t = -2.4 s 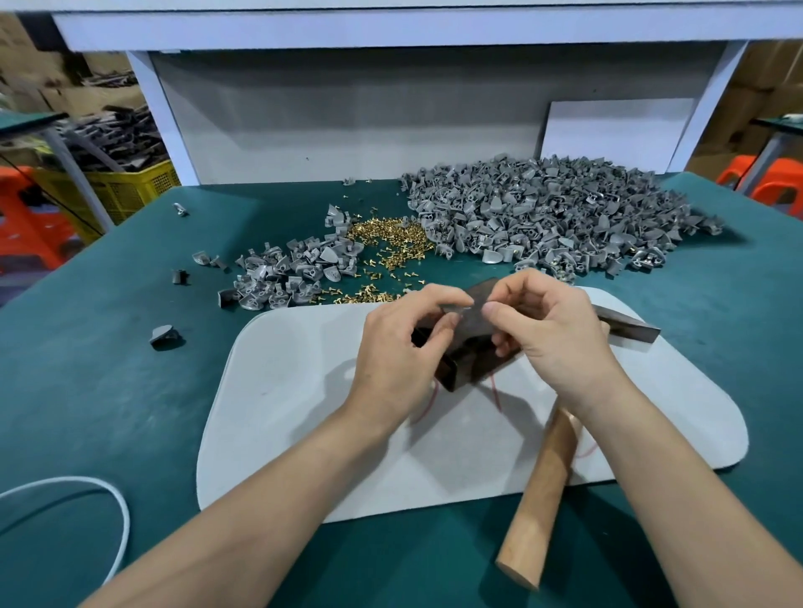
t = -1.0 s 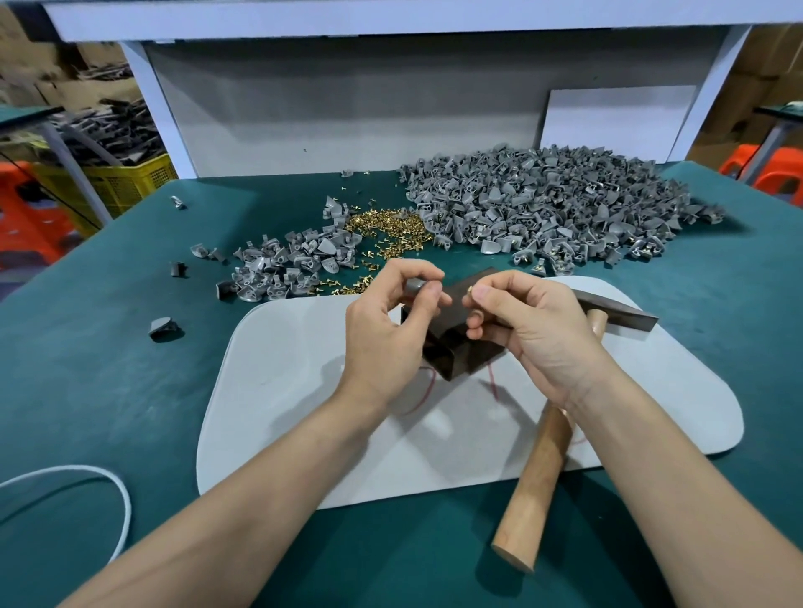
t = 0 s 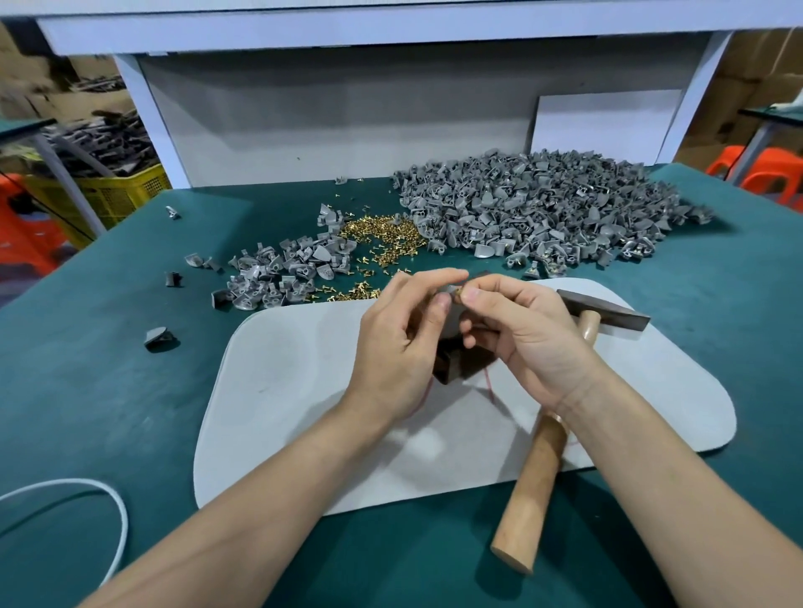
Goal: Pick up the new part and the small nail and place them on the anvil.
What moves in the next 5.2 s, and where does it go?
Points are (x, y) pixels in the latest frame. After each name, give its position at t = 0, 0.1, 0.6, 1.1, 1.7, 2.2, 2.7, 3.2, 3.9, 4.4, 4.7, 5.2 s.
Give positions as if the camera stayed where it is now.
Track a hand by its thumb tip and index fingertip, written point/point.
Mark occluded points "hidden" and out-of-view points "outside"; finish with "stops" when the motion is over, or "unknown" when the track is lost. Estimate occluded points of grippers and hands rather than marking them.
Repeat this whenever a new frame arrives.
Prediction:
small gray plastic part: (445, 295) (447, 297) (447, 296) (447, 296) (459, 289) (462, 289) (462, 294) (462, 294) (464, 299) (465, 300) (464, 290) (459, 287)
left hand: (444, 294)/(465, 269) (442, 293)/(461, 270) (447, 297)/(459, 278) (442, 292)/(446, 279) (457, 303)/(461, 273) (461, 310)/(464, 275) (465, 312)/(466, 279) (464, 315)/(463, 279) (465, 320)/(464, 282) (469, 320)/(465, 284) (463, 313)/(464, 276) (462, 307)/(461, 269)
right hand: (465, 300)/(456, 299) (467, 294)/(461, 295) (453, 301)/(452, 297) (457, 299)/(462, 299) (463, 300)/(468, 297) (466, 300)/(471, 297) (466, 302)/(470, 302) (465, 303)/(471, 303) (469, 310)/(472, 311) (468, 308)/(473, 311) (465, 300)/(470, 302) (475, 298)/(465, 298)

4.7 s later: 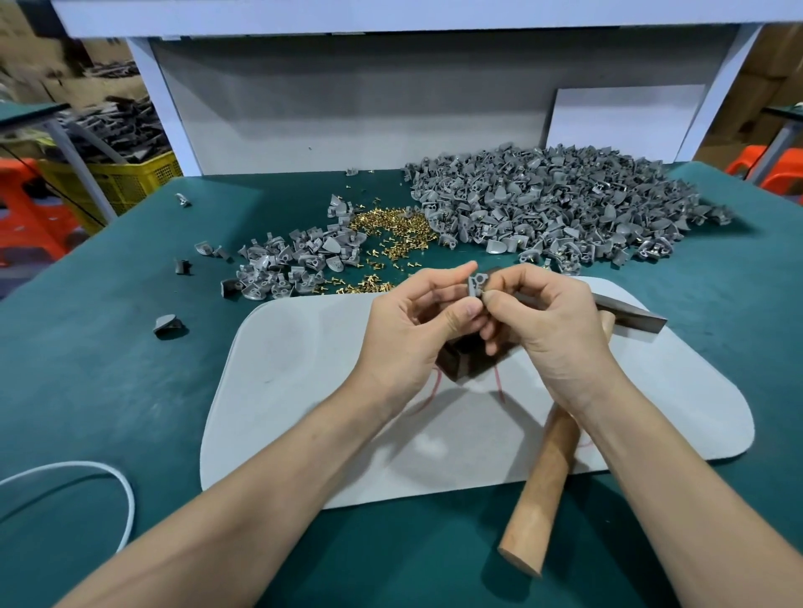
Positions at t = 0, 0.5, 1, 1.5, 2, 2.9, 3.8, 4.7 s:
right hand: (477, 296)/(483, 298) (487, 294)/(478, 295) (483, 288)/(477, 298) (480, 292)/(481, 297) (476, 293)/(479, 299) (479, 306)/(483, 310) (479, 306)/(478, 314) (478, 303)/(477, 306)

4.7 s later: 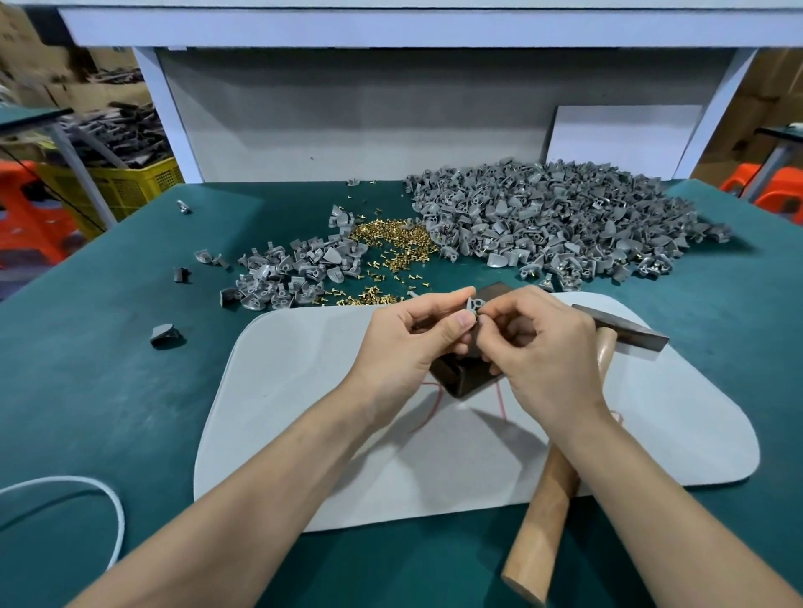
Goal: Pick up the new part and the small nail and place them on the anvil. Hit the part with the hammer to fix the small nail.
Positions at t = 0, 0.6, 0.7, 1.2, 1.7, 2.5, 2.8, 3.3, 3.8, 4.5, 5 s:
wooden-handled hammer: (561, 466) (561, 466) (561, 466) (561, 466) (561, 466) (561, 466) (561, 466) (561, 466) (572, 432) (620, 436) (614, 445)
small gray plastic part: (474, 307) (475, 307) (474, 307) (477, 311) (479, 315) (473, 308) (469, 304) (473, 308) (468, 328) stops
left hand: (471, 321)/(478, 290) (472, 323)/(478, 293) (471, 322)/(480, 292) (475, 328)/(483, 292) (476, 332)/(478, 289) (472, 330)/(464, 307) (471, 323)/(461, 306) (471, 317)/(463, 305) (469, 331)/(471, 321) (459, 331)/(463, 331) (460, 333)/(459, 339)
right hand: (481, 319)/(481, 323) (479, 318)/(486, 327) (479, 318)/(486, 326) (478, 322)/(489, 330) (480, 327)/(488, 332) (493, 304)/(480, 296) (483, 311)/(477, 296) (482, 307)/(478, 304) (559, 337)/(603, 358) (495, 282)/(517, 318) (493, 274)/(510, 317)

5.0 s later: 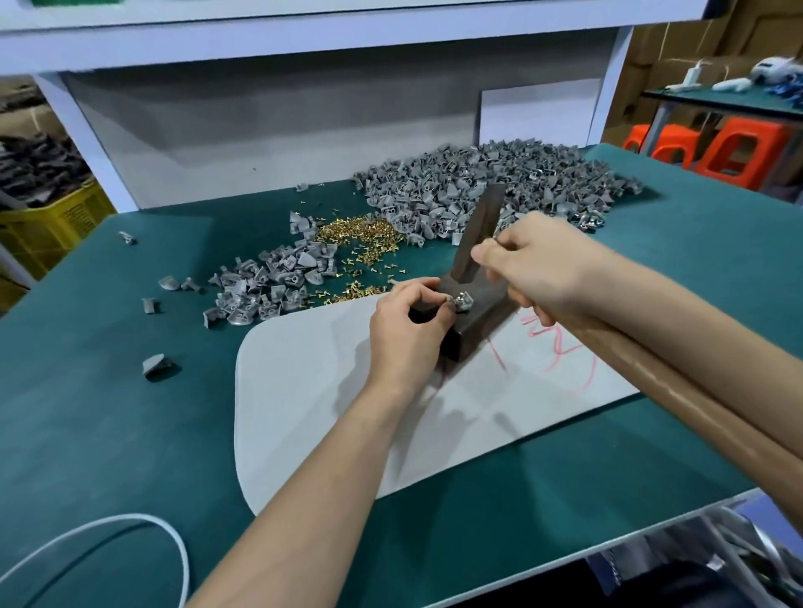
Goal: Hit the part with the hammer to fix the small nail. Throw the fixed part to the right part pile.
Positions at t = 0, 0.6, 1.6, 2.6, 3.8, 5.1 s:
wooden-handled hammer: (615, 347) (607, 352) (618, 350) (618, 308) (578, 338) (523, 339)
left hand: (449, 306)/(452, 310) (448, 306)/(452, 310) (450, 305)/(453, 309) (451, 302)/(455, 305) (529, 258)/(527, 268) (343, 271)/(348, 275)
right hand: (473, 246)/(495, 281) (471, 256)/(498, 284) (481, 243)/(502, 275) (513, 197)/(522, 235) (525, 248)/(523, 275) (544, 267)/(545, 282)

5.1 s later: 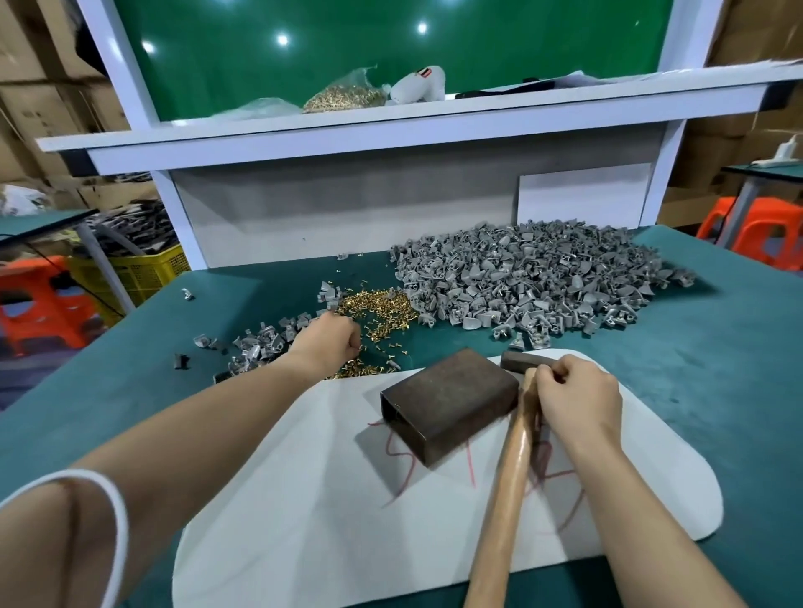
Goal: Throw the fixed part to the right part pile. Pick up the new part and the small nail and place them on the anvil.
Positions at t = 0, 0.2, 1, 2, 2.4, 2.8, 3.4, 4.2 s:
wooden-handled hammer: (518, 445) (517, 445) (500, 512) stops
small gray plastic part: hidden hidden hidden (416, 388) (413, 384) (421, 383) (429, 381) (433, 384)
left hand: (349, 345)/(354, 349) (350, 343)/(352, 347) (415, 393)/(424, 384) (420, 396)/(428, 373) (415, 388)/(415, 367) (420, 386)/(417, 361) (432, 402)/(427, 359) (435, 405)/(433, 369)
right hand: (548, 367)/(547, 384) (544, 364)/(549, 385) (430, 390)/(429, 385) (428, 394)/(428, 397) (424, 397)/(423, 399) (428, 381)/(431, 386) (436, 389)/(438, 390) (439, 393)/(441, 394)

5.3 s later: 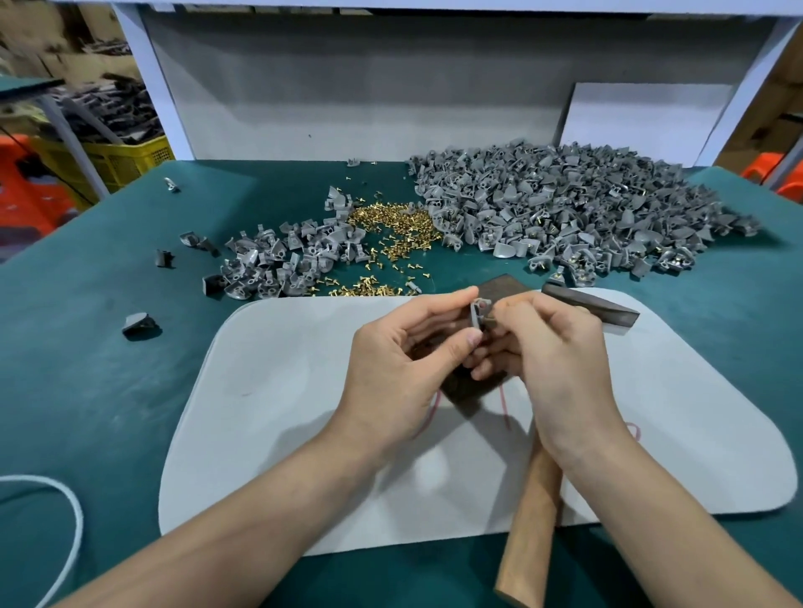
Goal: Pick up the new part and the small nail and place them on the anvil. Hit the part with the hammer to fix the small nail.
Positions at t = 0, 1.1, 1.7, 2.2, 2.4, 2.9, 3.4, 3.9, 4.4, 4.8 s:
wooden-handled hammer: (545, 461) (545, 461) (559, 409) (594, 421) (674, 455) (639, 446) (630, 486) (627, 486) (631, 502) (649, 471)
small gray plastic part: (481, 313) (471, 307) (458, 314) (468, 328) stops
small brass nail: (491, 320) (484, 326) (467, 312) (470, 326) (469, 324) stops
left hand: (478, 339)/(483, 293) (478, 332)/(476, 294) (457, 322)/(456, 306) (456, 325)/(459, 317) (458, 323)/(463, 323) stops
right hand: (488, 311)/(480, 325) (486, 300)/(480, 317) (579, 311)/(588, 334) (554, 333)/(572, 353) (592, 350)/(617, 362) (525, 282)/(522, 291) (481, 277)/(513, 319) (482, 275)/(509, 304) (469, 277)/(494, 299) (476, 260)/(507, 288)

